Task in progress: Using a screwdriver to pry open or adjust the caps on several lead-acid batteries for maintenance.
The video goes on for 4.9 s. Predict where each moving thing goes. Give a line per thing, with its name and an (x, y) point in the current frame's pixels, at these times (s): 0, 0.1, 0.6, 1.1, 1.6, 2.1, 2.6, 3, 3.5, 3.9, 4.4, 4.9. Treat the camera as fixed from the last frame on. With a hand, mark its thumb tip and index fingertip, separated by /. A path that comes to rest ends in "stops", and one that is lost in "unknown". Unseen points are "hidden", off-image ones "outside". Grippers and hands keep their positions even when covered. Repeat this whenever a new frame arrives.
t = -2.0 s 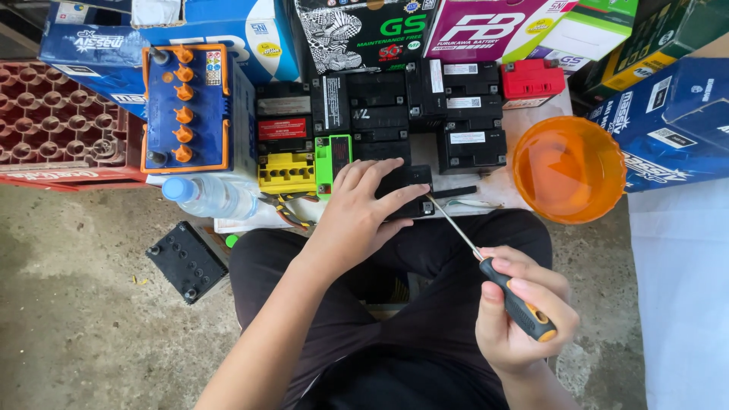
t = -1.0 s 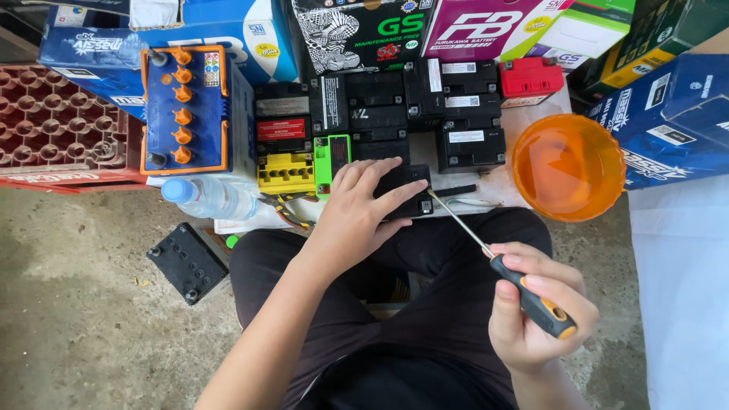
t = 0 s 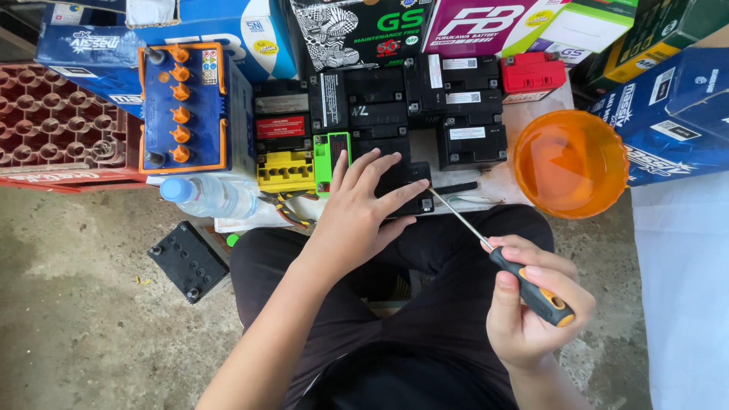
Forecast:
black and orange screwdriver: (509, 264) (510, 262) (512, 256) (516, 240) (518, 225) (520, 221) (504, 248) (462, 266) (465, 258) (494, 219) (454, 191) hidden
small black rubber battery cap: hidden hidden hidden hidden hidden (406, 190) (419, 218) (425, 241) (430, 236) (470, 199) hidden hidden
left hand: (407, 221)/(425, 181) (409, 220)/(424, 182) (415, 220)/(423, 178) (417, 212)/(417, 175) (406, 198)/(413, 190) (400, 200)/(401, 189) (413, 227)/(412, 195) (418, 254)/(427, 209) (416, 249)/(417, 185) (399, 222)/(405, 179) (382, 198)/(369, 149) (383, 200)/(371, 153)
right hand: (500, 269)/(540, 270) (501, 267)/(543, 268) (507, 262)/(548, 263) (526, 251)/(558, 239) (543, 232)/(564, 219) (564, 221)/(570, 206) (480, 247)/(492, 230) (431, 257)/(430, 242) (440, 234)/(432, 232) (469, 205)/(471, 194) (448, 195)/(448, 181) (434, 195)/(432, 196)

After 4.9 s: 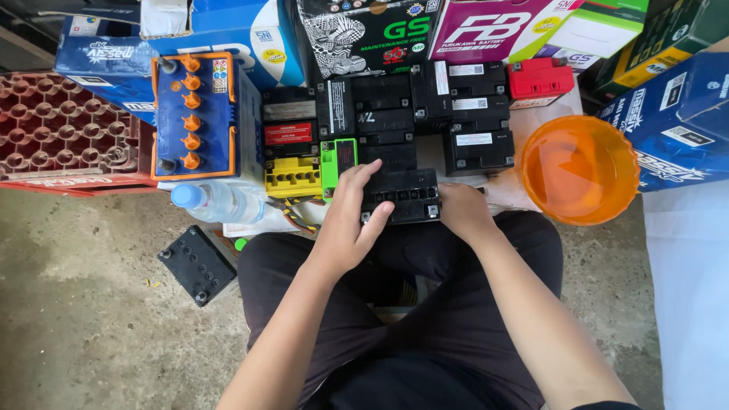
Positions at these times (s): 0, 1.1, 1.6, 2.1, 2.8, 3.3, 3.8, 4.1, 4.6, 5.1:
black and orange screwdriver: hidden (516, 191) (518, 254) (495, 251) (479, 288) (487, 282) (490, 237) (481, 238) (485, 287) (486, 286)
left hand: (390, 205)/(379, 159) (391, 206)/(380, 160) (391, 208)/(377, 164) (392, 210)/(384, 171) (388, 217)/(414, 193) (388, 218)/(411, 194) (387, 217)/(410, 192) (389, 212)/(406, 189) (387, 216)/(414, 189) (387, 216)/(413, 189)
right hand: (441, 201)/(439, 201) (490, 190)/(497, 171) (518, 263)/(540, 248) (481, 258)/(507, 243) (455, 300)/(487, 284) (466, 292)/(488, 277) (476, 244)/(510, 222) (462, 241)/(495, 221) (473, 301)/(509, 295) (479, 305)/(513, 296)

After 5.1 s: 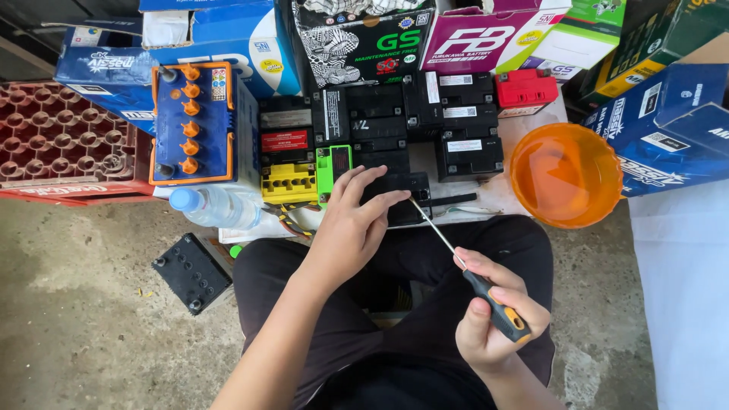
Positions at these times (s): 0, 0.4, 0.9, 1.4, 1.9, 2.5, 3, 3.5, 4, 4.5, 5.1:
black and orange screwdriver: (478, 284) (482, 282) (481, 281) (483, 280) (491, 277) (552, 284) (469, 268) (467, 270) (456, 213) (441, 197) (441, 200)
small black rubber battery cap: hidden hidden hidden hidden hidden (403, 208) (435, 241) (438, 249) hidden hidden hidden
left hand: (381, 218)/(406, 192) (382, 215)/(404, 191) (384, 214)/(405, 193) (387, 220)/(407, 195) (399, 210)/(401, 199) (401, 216)/(400, 198) (431, 250)/(438, 210) (430, 260)/(439, 202) (390, 212)/(372, 163) (383, 212)/(373, 169) (384, 213)/(374, 173)
right hand: (472, 303)/(504, 293) (478, 302)/(509, 292) (477, 302)/(507, 294) (484, 301)/(511, 293) (503, 299)/(525, 287) (582, 281)/(597, 271) (447, 259)/(442, 238) (445, 261)/(443, 248) (446, 215)/(447, 202) (436, 203)/(435, 194) (440, 202)/(434, 194)

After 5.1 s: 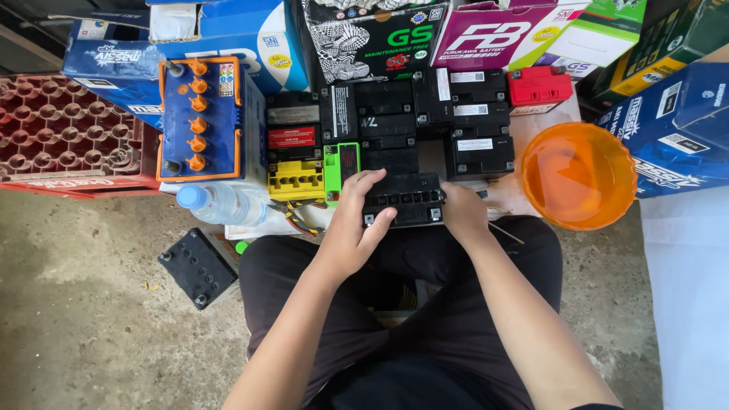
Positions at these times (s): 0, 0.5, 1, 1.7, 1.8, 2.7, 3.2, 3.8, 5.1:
black and orange screwdriver: (449, 199) (448, 200) (493, 197) (513, 255) (503, 253) (498, 262) (491, 217) (501, 264) (498, 270)
left hand: (393, 212)/(383, 171) (393, 212)/(383, 171) (393, 211)/(383, 171) (394, 216)/(383, 173) (393, 215)/(382, 173) (393, 213)/(403, 195) stops
right hand: (447, 202)/(441, 194) (443, 204)/(440, 196) (475, 193)/(481, 183) (523, 265)/(541, 250) (507, 265)/(528, 248) (508, 269)/(526, 259) (485, 220)/(504, 202) (516, 277)/(533, 267) (521, 293)/(529, 276)

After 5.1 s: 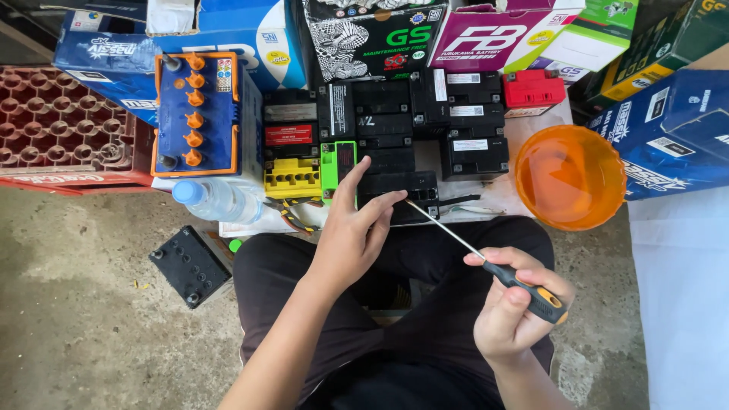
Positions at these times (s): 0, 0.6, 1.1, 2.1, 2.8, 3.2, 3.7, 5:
black and orange screwdriver: (494, 269) (496, 266) (497, 266) (496, 267) (499, 260) (519, 251) (519, 256) (485, 237)
small black rubber battery cap: hidden hidden hidden hidden hidden (402, 210) (434, 277) (461, 220)
left hand: (390, 215)/(401, 194) (389, 216)/(402, 194) (395, 212)/(405, 192) (395, 210)/(405, 191) (394, 206)/(400, 187) (400, 213)/(396, 205) (427, 282)/(424, 269) (416, 268)/(420, 247)
right hand: (516, 290)/(525, 274) (513, 284)/(525, 269) (516, 287)/(525, 271) (515, 283)/(525, 270) (525, 281)/(531, 262) (580, 265)/(566, 245) (502, 249)/(504, 235) (462, 230)/(466, 217)

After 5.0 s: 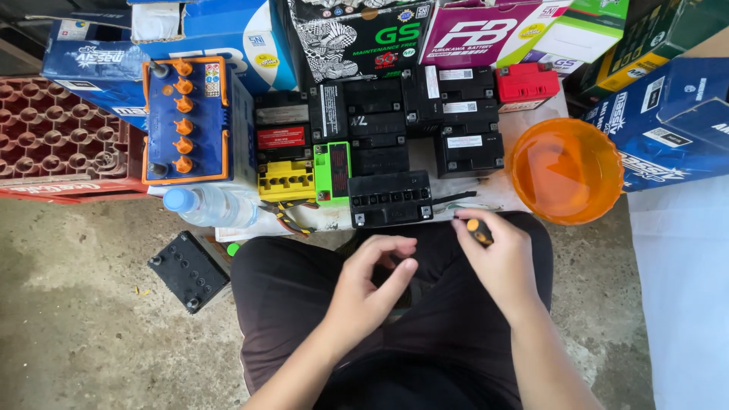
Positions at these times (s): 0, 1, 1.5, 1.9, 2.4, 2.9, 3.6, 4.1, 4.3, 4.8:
black and orange screwdriver: (481, 233) (445, 196) (447, 196) (479, 194) (509, 199) (504, 271) (454, 265) (454, 259) (460, 250) (459, 252)
left hand: (410, 267)/(414, 246) (381, 220)/(350, 171) (382, 220)/(350, 170) (382, 221)/(351, 171) (385, 223)/(353, 170) (385, 223)/(368, 178) (384, 225)/(368, 181) (385, 225)/(369, 181) (385, 223)/(377, 192) (384, 224)/(370, 194)
right hand: (457, 227)/(461, 214) (438, 199)/(438, 191) (435, 201)/(439, 189) (461, 192)/(464, 178) (485, 191)/(494, 173) (508, 283)/(550, 267) (444, 279)/(470, 261) (451, 275)/(470, 239) (459, 264)/(477, 234) (458, 270)/(468, 240)

